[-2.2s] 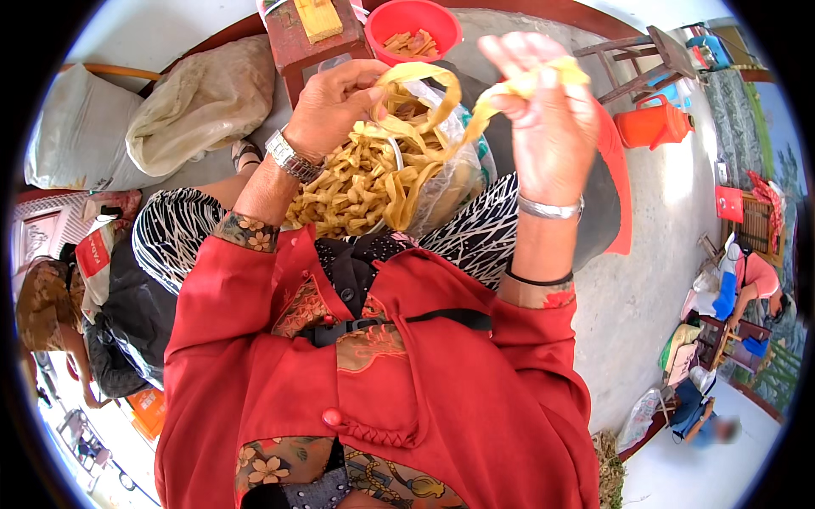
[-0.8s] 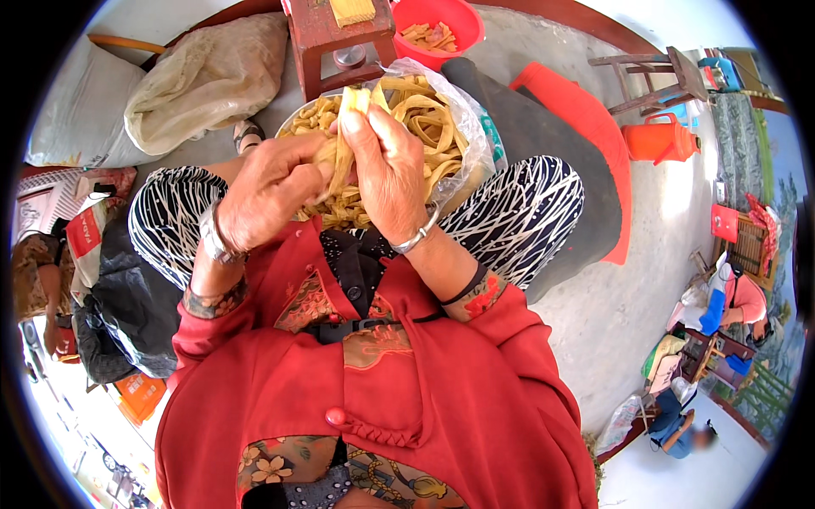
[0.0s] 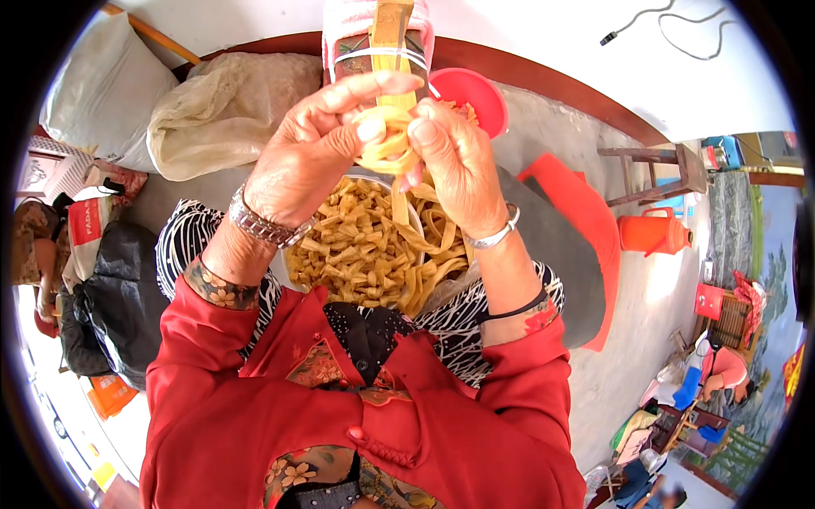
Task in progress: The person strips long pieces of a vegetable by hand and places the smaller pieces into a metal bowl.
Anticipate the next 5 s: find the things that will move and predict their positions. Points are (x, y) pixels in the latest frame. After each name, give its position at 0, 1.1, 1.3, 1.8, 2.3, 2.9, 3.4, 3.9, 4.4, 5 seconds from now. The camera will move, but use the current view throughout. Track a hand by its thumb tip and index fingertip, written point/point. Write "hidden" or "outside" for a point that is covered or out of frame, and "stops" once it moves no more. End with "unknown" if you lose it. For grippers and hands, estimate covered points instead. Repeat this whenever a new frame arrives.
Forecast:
long yellow ribbon-like food strip: (388, 140) (387, 165) (392, 160) (380, 144) (371, 148) (418, 73) (407, 131) (385, 200) (402, 167) (408, 150)
left hand: (380, 126)/(413, 86) (395, 126)/(409, 109) (367, 107)/(419, 134) (325, 92)/(380, 120) (344, 113)/(350, 125) (371, 56)/(361, 64) (361, 216)/(362, 190) (400, 164)/(412, 190) (398, 142)/(405, 121) (397, 142)/(418, 116)
right hand: (418, 122)/(398, 140) (411, 133)/(403, 126) (416, 131)/(409, 124) (404, 160)/(420, 165) (392, 154)/(401, 172) (431, 74)/(446, 88) (405, 130)/(410, 138) (312, 266)/(332, 259) (401, 131)/(393, 147) (425, 130)/(405, 138)

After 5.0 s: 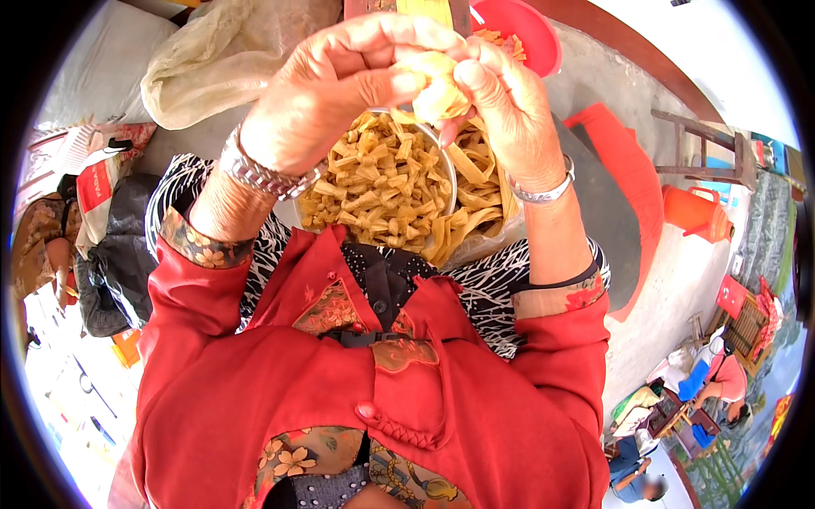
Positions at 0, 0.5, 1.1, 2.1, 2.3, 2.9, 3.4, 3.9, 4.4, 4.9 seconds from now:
long yellow ribbon-like food strip: (436, 89) (439, 97) (417, 104) (392, 81) (400, 73) outside (413, 179) (351, 246) (337, 263) (349, 286)
left hand: (419, 79)/(450, 44) (394, 110)/(465, 41) (428, 65)/(451, 59) (407, 57)/(408, 71) (371, 36)/(373, 45) outside (381, 214)/(368, 200) (338, 185)/(356, 210) (344, 291)/(334, 275) (342, 280)/(357, 242)
right hand: (461, 63)/(433, 73) (474, 54)/(418, 71) (449, 66)/(416, 79) (413, 97)/(428, 100) (421, 92)/(433, 108) outside/(490, 13) (412, 201)/(423, 199) (355, 296)/(345, 284) (347, 240)/(355, 253) (367, 285)/(363, 267)

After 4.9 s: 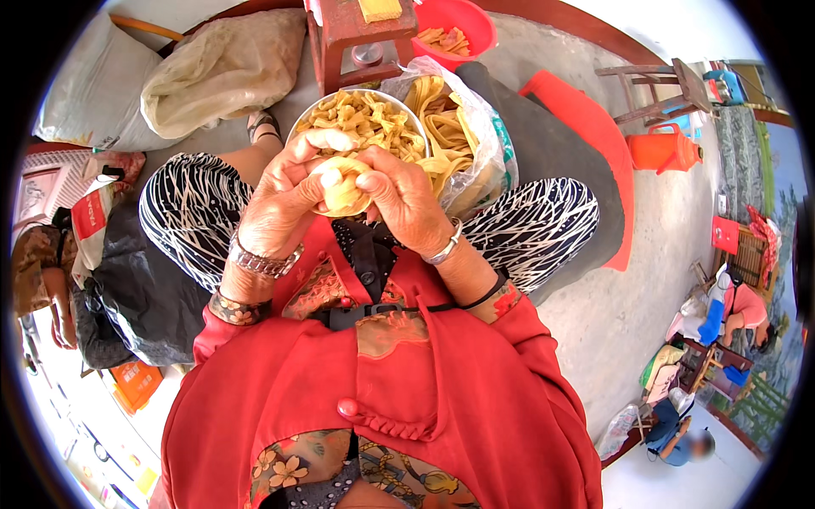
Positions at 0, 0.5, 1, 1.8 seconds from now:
long yellow ribbon-like food strip: (343, 186) (367, 182) (384, 168) (347, 129)
left hand: (336, 173)/(347, 143) (356, 151)/(384, 143) (303, 115)/(349, 136) (311, 104)/(314, 106)
right hand: (359, 174)/(354, 179) (387, 153)/(378, 137) (418, 174)/(433, 181) (369, 139)/(386, 156)

